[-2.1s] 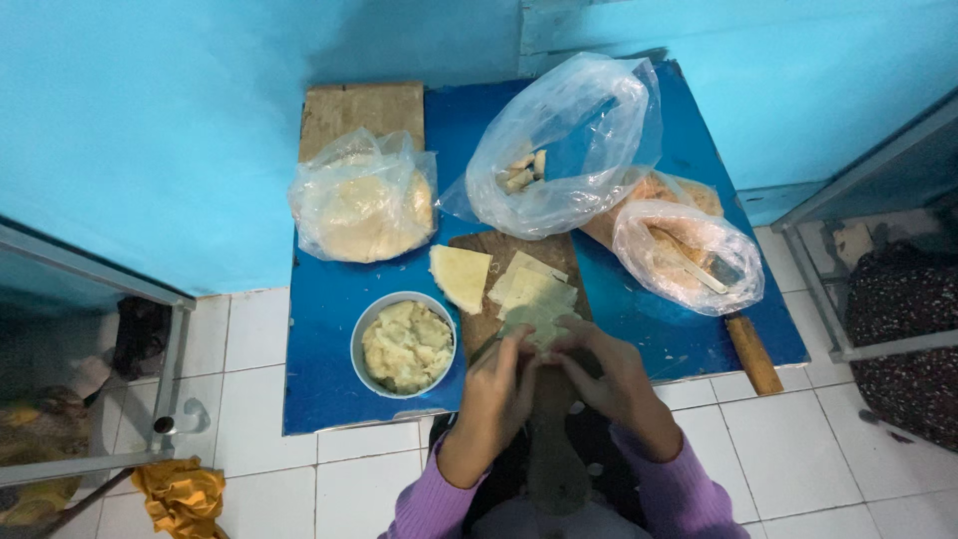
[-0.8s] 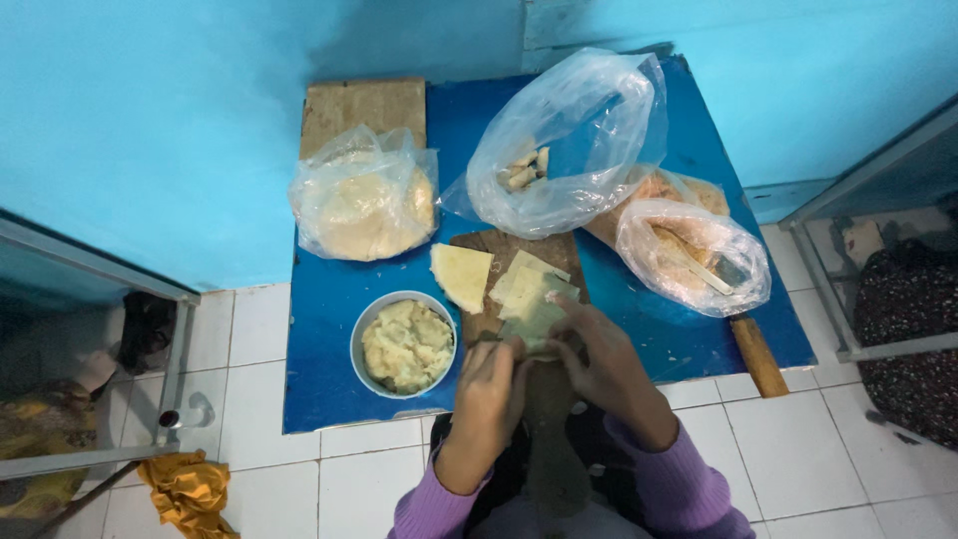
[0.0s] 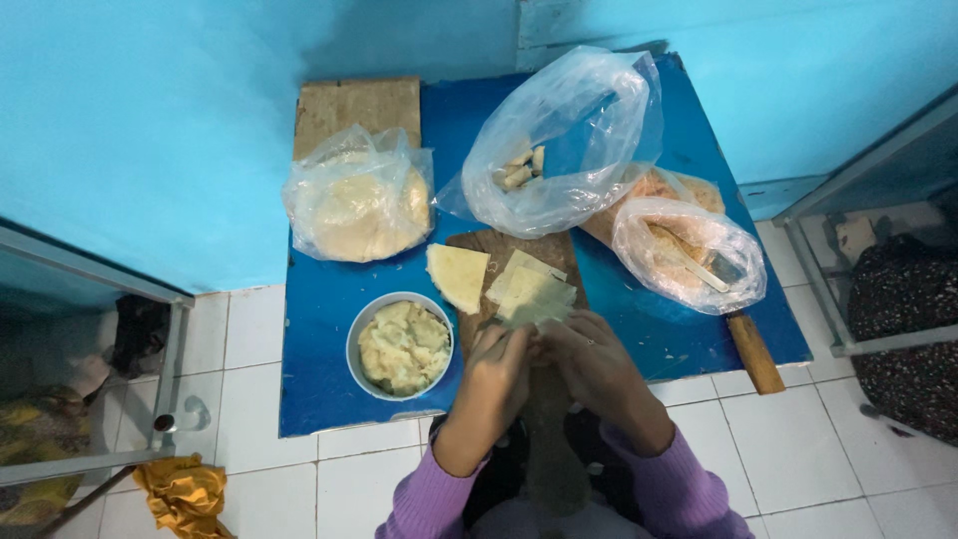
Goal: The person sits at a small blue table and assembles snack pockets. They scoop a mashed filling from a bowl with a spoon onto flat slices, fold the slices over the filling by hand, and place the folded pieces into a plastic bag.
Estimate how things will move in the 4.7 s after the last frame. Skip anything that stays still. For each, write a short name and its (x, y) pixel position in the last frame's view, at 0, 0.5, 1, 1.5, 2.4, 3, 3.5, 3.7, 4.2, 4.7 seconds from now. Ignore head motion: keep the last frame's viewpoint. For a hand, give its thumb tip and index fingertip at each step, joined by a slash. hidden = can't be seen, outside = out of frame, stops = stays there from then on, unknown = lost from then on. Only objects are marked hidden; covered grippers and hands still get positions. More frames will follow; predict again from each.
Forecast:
thin pastry wrapper: (537, 335) (534, 321) (532, 313) (573, 302) (549, 350) (549, 365) (546, 154) stops
left hand: (525, 354)/(533, 331) (517, 346)/(526, 314) (519, 335)/(522, 323) (528, 345)/(515, 312) (553, 366)/(538, 334) (551, 368)/(528, 334) (536, 365)/(521, 330) (523, 362)/(497, 327) (521, 338)/(506, 336) (511, 337)/(502, 314)
right hand: (555, 349)/(545, 322) (552, 341)/(545, 311) (541, 332)/(537, 298) (581, 314)/(610, 259) (565, 356)/(583, 280) (559, 363)/(577, 293) (656, 259)/(718, 188) (688, 262)/(721, 218) (708, 267)/(729, 240) (710, 262)/(730, 232)

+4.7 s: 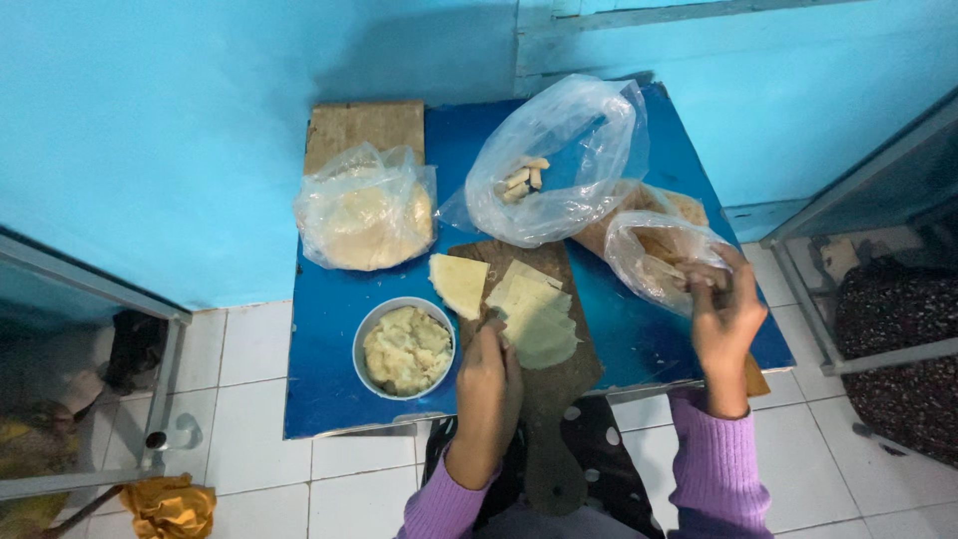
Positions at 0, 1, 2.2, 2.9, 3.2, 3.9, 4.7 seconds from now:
pale plastic spoon: (686, 269) (572, 332) (561, 335) (629, 319) (722, 283) (706, 280) (706, 280)
left hand: (509, 347)/(500, 324) (506, 346)/(495, 313) (521, 344)/(504, 309) (513, 353)/(494, 317) (513, 357)/(497, 317) (523, 359)/(521, 318) (527, 367)/(522, 316)
right hand: (698, 275)/(716, 247) (608, 328)/(618, 302) (607, 338)/(620, 315) (680, 329)/(699, 311) (770, 293)/(794, 272) (569, 349)/(580, 314) (553, 374)/(553, 342)

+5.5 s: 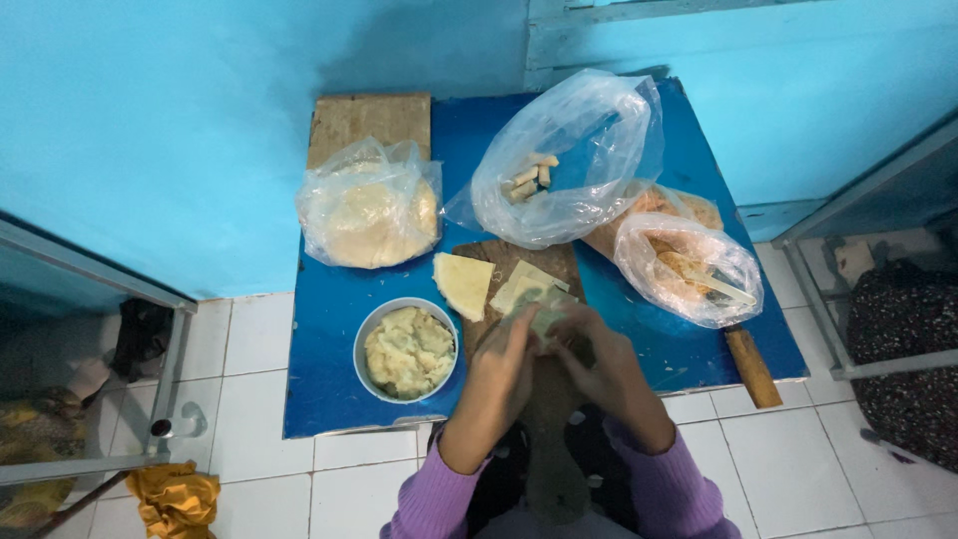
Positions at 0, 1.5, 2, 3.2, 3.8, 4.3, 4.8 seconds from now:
thin pastry wrapper: (545, 328) (536, 327) (532, 329) (529, 329) (529, 330) (533, 320) (527, 310)
left hand: (527, 343)/(531, 304) (529, 361)/(542, 335) (522, 362)/(536, 337) (520, 364)/(526, 348) (517, 369)/(524, 346) (525, 348)/(534, 336) (531, 338)/(531, 324)
right hand: (555, 348)/(565, 314) (551, 343)/(554, 288) (547, 340)/(551, 281) (547, 342)/(552, 283) (549, 342)/(553, 279) (555, 339)/(550, 288) (549, 335)/(540, 298)

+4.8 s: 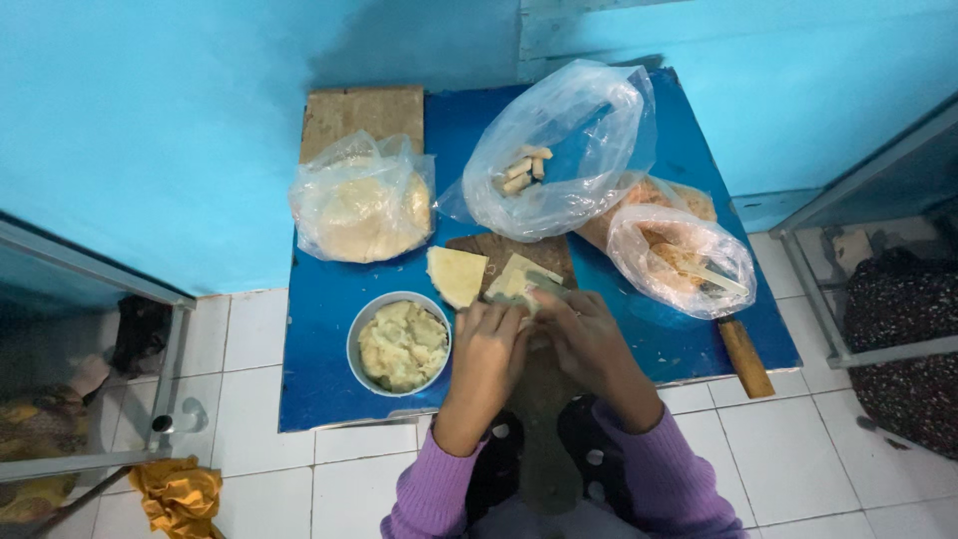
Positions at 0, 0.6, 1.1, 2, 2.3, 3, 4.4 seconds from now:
pale plastic spoon: (714, 277) (714, 277) (714, 277) (714, 277) (707, 275) (693, 272) (562, 343)
thin pastry wrapper: (522, 302) (520, 313) (545, 315) hidden hidden hidden hidden
thin pastry wrapper: hidden hidden (538, 320) (538, 320) (538, 320) (538, 320) (520, 350)
left hand: (526, 331)/(526, 317) (513, 332)/(506, 294) (535, 337)/(514, 296) (527, 349)/(515, 312) (523, 350)/(518, 320) (517, 340)/(506, 334) (493, 359)/(488, 327)
right hand: (544, 328)/(534, 290) (537, 328)/(532, 282) (561, 330)/(578, 272) (598, 272)/(611, 246) (696, 252)/(734, 212) (692, 273)/(723, 246) (605, 338)/(621, 313)

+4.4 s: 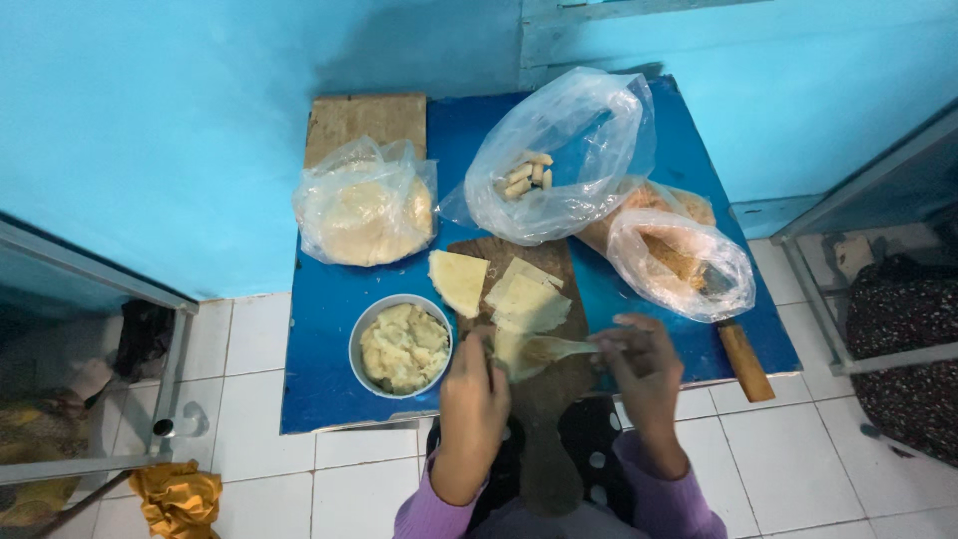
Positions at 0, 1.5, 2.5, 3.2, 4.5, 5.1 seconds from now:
pale plastic spoon: (563, 347) (539, 345) (689, 275) stops
thin pastry wrapper: (521, 353) (519, 360) (517, 357) (544, 366) (535, 357) (533, 354)
left hand: (494, 363)/(489, 331) (499, 364)/(478, 331) (495, 374)/(484, 335) (524, 378)/(518, 350) (532, 396)/(535, 371) (527, 385)/(534, 369)
right hand: (606, 342)/(622, 318) (593, 355)/(613, 332) (548, 373)/(556, 336) (570, 379)/(587, 333) (550, 396)/(556, 357) (550, 383)/(551, 360)

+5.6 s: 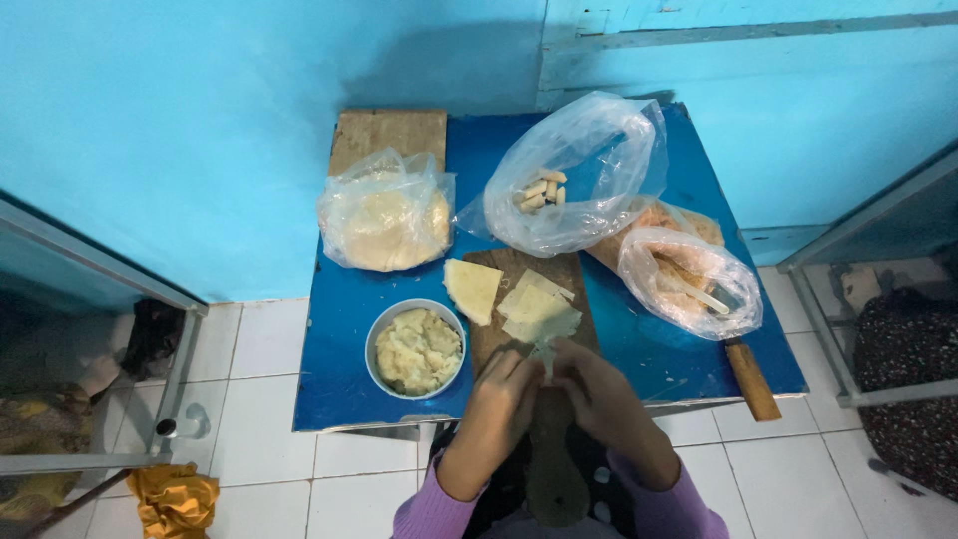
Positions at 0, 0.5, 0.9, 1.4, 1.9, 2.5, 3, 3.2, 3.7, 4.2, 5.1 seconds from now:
pale plastic spoon: (698, 293) (698, 293) (698, 293) (698, 293) (698, 293) (698, 293) (698, 293) (698, 293) (697, 295) (696, 297) (720, 295)
thin pastry wrapper: (543, 361) (544, 362) (542, 353) (537, 345) (543, 356) (533, 343) (547, 357) (549, 358) (565, 160) stops
thin pastry wrapper: (542, 317) (542, 317) (542, 317) (542, 317) (542, 317) (542, 317) (542, 317) (542, 317) (542, 317) (545, 313) (552, 375)
left hand: (533, 385)/(538, 372) (529, 395)/(538, 379) (525, 377)/(535, 360) (531, 363)/(531, 355) (531, 378)/(533, 371) (526, 360)/(528, 353) (546, 371)/(525, 330) (551, 372)/(529, 331) (534, 330)/(509, 300) (537, 326)/(506, 309) (524, 382)/(507, 326)
right hand: (562, 379)/(556, 342) (555, 382)/(557, 350) (557, 368)/(545, 334) (550, 372)/(541, 338) (555, 378)/(548, 349) (542, 368)/(540, 335) (561, 367)/(576, 313) (559, 374)/(575, 314) (663, 267)/(724, 206) (706, 304)/(726, 277) (753, 301)/(774, 284)

